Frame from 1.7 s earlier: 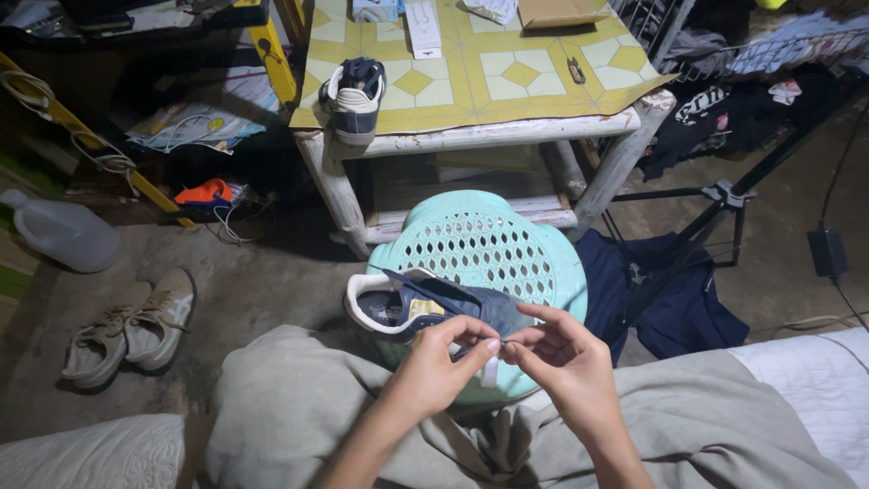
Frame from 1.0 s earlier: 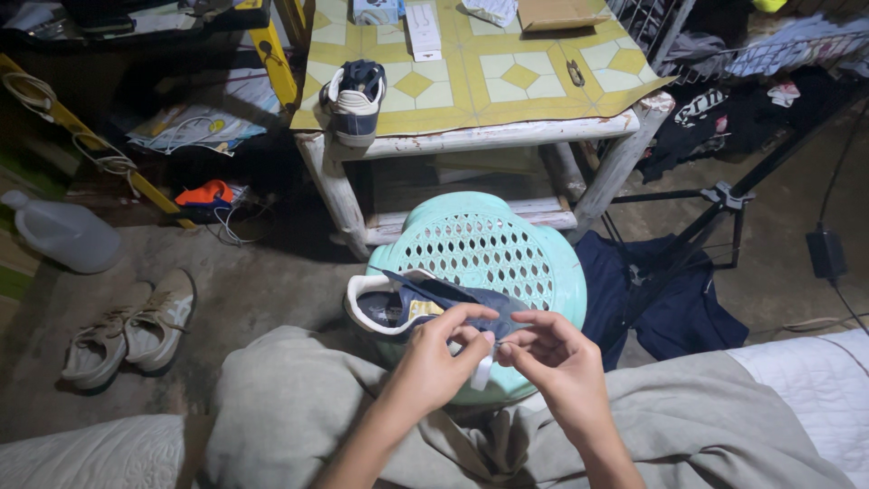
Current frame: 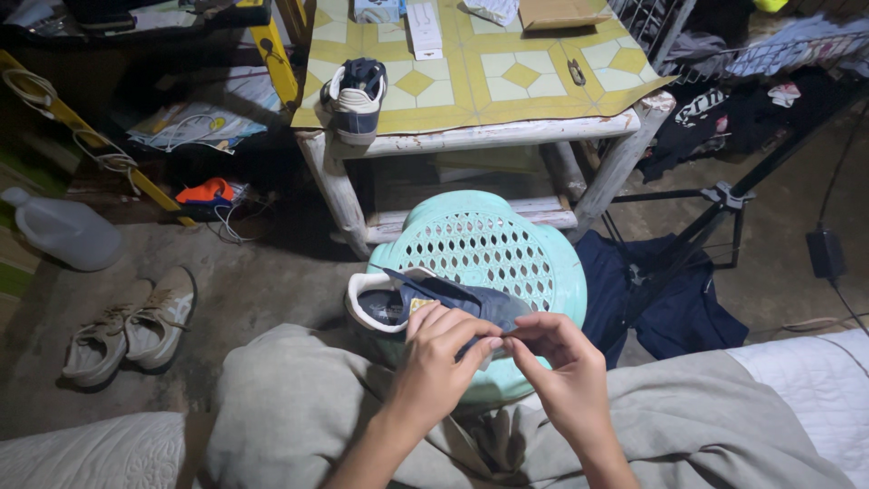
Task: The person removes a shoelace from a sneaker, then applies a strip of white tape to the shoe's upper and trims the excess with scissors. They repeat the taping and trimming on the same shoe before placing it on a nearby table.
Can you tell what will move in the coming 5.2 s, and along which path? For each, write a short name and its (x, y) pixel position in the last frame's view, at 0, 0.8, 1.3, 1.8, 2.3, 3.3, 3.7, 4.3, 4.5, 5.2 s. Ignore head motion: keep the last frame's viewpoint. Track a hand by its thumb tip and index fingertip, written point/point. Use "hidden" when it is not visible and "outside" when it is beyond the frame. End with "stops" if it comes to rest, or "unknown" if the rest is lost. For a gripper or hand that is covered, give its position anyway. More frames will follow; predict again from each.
roll of translucent white tape: hidden (485, 352) (482, 357) (487, 359) (486, 333) (512, 335) (507, 353) (484, 350) (484, 332) (492, 337)
dark navy shoelace: (515, 345) (521, 349) (505, 346) (508, 351) (525, 359) (523, 344) (522, 337) (504, 343) (502, 352) (533, 408)
left hand: (496, 345)/(492, 335) (488, 347)/(488, 336) (460, 348)/(464, 323) (479, 335)/(483, 325) (491, 332)/(492, 309) (512, 371)/(508, 316) (501, 384)/(488, 325) (466, 345)/(471, 316) (456, 334)/(459, 290) (494, 356)/(464, 279)
right hand: (513, 347)/(521, 323) (505, 349)/(501, 347) (500, 345)/(495, 348) (499, 350)/(495, 355) (501, 362)/(503, 367) (523, 343)/(519, 355) (529, 334)/(521, 343) (519, 342)/(516, 353) stops

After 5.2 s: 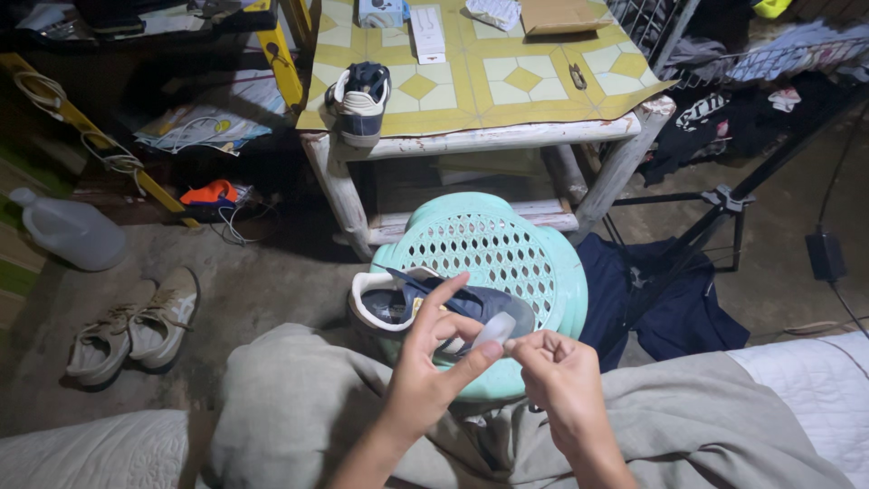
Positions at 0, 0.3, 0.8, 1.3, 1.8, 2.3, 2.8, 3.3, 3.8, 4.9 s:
roll of translucent white tape: (494, 334) (499, 341) (495, 342) (498, 329) (509, 324) (515, 349) (510, 346) (500, 335) (499, 322) (485, 326)
dark navy shoelace: (534, 405) (532, 402) (529, 403) (527, 415) (526, 415) (531, 404) (532, 410) (524, 413) (520, 406) (524, 345)
left hand: (496, 352)/(467, 278) (493, 361)/(472, 299) (489, 368)/(489, 339) (494, 364)/(484, 314) (472, 357)/(497, 304) (488, 366)/(495, 321) (502, 367)/(503, 332) (506, 351)/(510, 320) (492, 340)/(489, 335) (486, 352)/(479, 301)
right hand: (515, 344)/(517, 356) (530, 335)/(526, 342) (540, 334)/(546, 351) (533, 345)/(534, 356) (518, 352)/(521, 363) (543, 334)/(534, 345) (543, 338)/(541, 348) (527, 344)/(531, 350) (514, 343)/(510, 351) (503, 347)/(502, 332)

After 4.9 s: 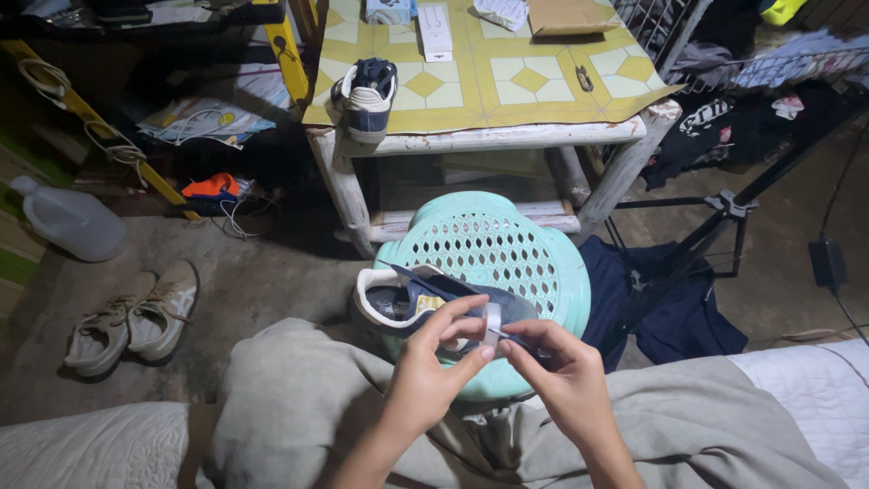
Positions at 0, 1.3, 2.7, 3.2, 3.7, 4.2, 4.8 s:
roll of translucent white tape: (492, 327) (502, 314) (509, 367) (489, 375) (488, 357) (495, 379) (492, 334)
dark navy shoelace: (530, 346) (527, 363) (543, 388) (534, 386) (534, 395) (528, 386) (518, 379)
left hand: (492, 353)/(485, 301) (500, 323)/(487, 269) (508, 379)/(502, 336) (501, 352)/(496, 330) (497, 353)/(490, 343) (500, 373)/(502, 361) (490, 361)/(490, 348)
right hand: (508, 349)/(508, 333) (500, 358)/(502, 360) (536, 342)/(523, 346) (523, 344)/(510, 351) (515, 349)/(509, 358) (515, 345)/(506, 368) (512, 340)/(500, 356)

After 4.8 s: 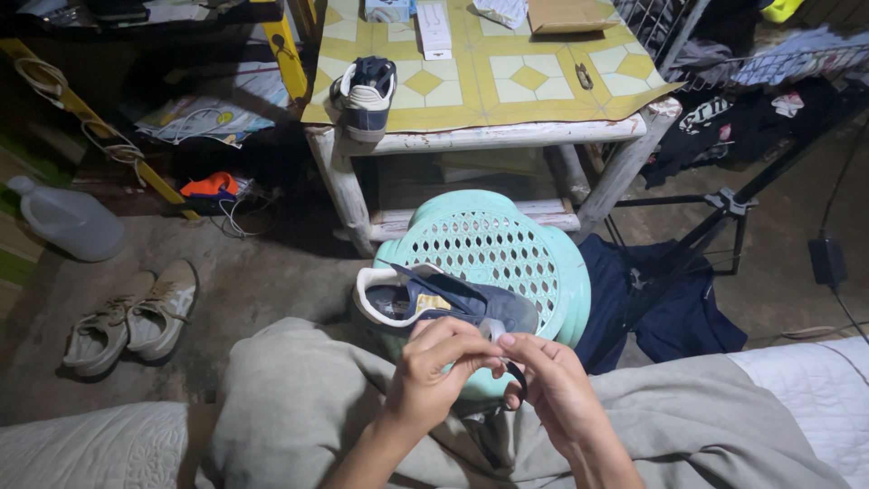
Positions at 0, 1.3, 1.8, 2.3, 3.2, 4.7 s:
roll of translucent white tape: (492, 331) (525, 308) (527, 314) (524, 323) (516, 321) (520, 335)
dark navy shoelace: (517, 376) (508, 378) (500, 376) (517, 380) (513, 377) (493, 382)
left hand: (490, 359)/(490, 346) (497, 342)/(497, 318) (496, 334)/(492, 326) (502, 351)/(491, 344) (507, 358)/(501, 347) (508, 326)/(502, 321)
right hand: (512, 338)/(500, 354) (546, 325)/(527, 306) (544, 329)/(533, 313) (540, 332)/(526, 324) (538, 326)/(516, 322) (523, 342)/(516, 330)

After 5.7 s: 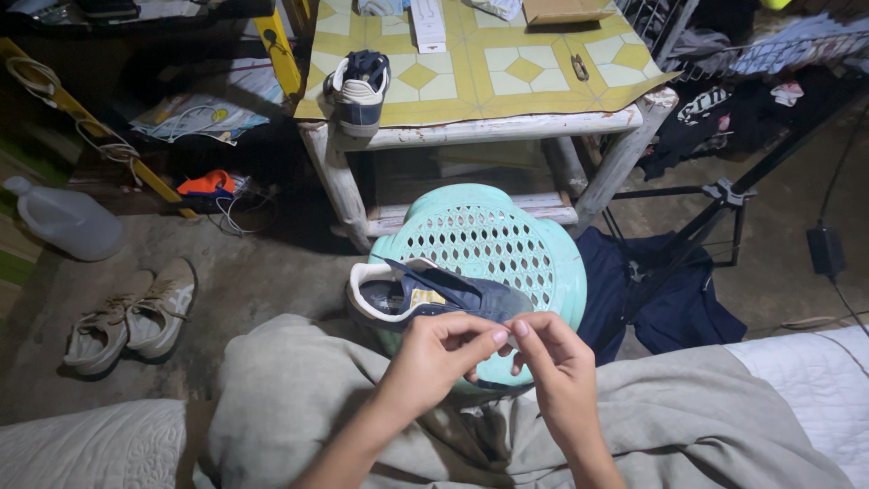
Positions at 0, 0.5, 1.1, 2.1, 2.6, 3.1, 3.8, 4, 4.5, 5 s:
roll of translucent white tape: (524, 342) (530, 353) (536, 357) (522, 357) (525, 358) (526, 362) (533, 354) (529, 354) (560, 360) (559, 358)
left hand: (500, 341)/(507, 338) (495, 336)/(493, 326) (492, 356)/(499, 349) (496, 359)/(495, 361) (496, 363)/(491, 365) (490, 366)/(490, 362) (493, 354)/(499, 351) (492, 348)/(491, 342) (497, 360)/(506, 357) (501, 362)/(506, 358)
right hand: (518, 330)/(508, 333) (504, 347)/(501, 330) (514, 353)/(507, 337) (523, 343)/(511, 351) (527, 341)/(510, 350) (527, 344)/(509, 362) (536, 330)/(512, 346) (541, 329)/(512, 345) (526, 353)/(518, 363) (528, 352)/(518, 358)

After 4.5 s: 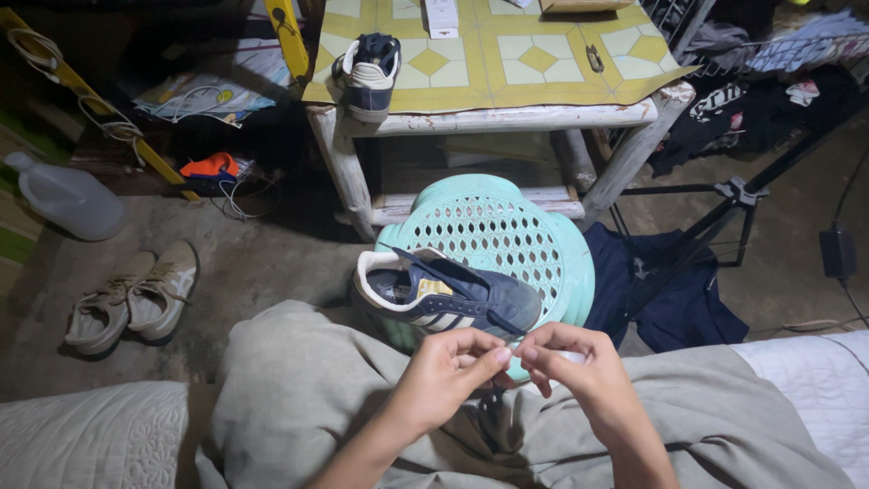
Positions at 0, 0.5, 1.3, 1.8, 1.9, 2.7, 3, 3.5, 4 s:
dark navy shoelace: (492, 397) (491, 394) (496, 389) (495, 392) (495, 392) (506, 327) (505, 325) (473, 335) (502, 326)
left hand: (503, 355)/(510, 353) (507, 357)/(512, 353) (509, 355)/(511, 348) (513, 359)/(518, 356) (515, 358)/(522, 357) (519, 354)/(510, 348) (516, 351)/(506, 346) (505, 325)/(506, 316) (515, 246)/(521, 243)
right hand: (532, 349)/(523, 359) (534, 348)/(523, 354) (533, 342)/(524, 352) (536, 349)/(529, 353) (536, 349)/(529, 351) (534, 338)/(524, 345) (531, 335)/(521, 344) (519, 316)/(513, 318) (522, 244)/(522, 231)

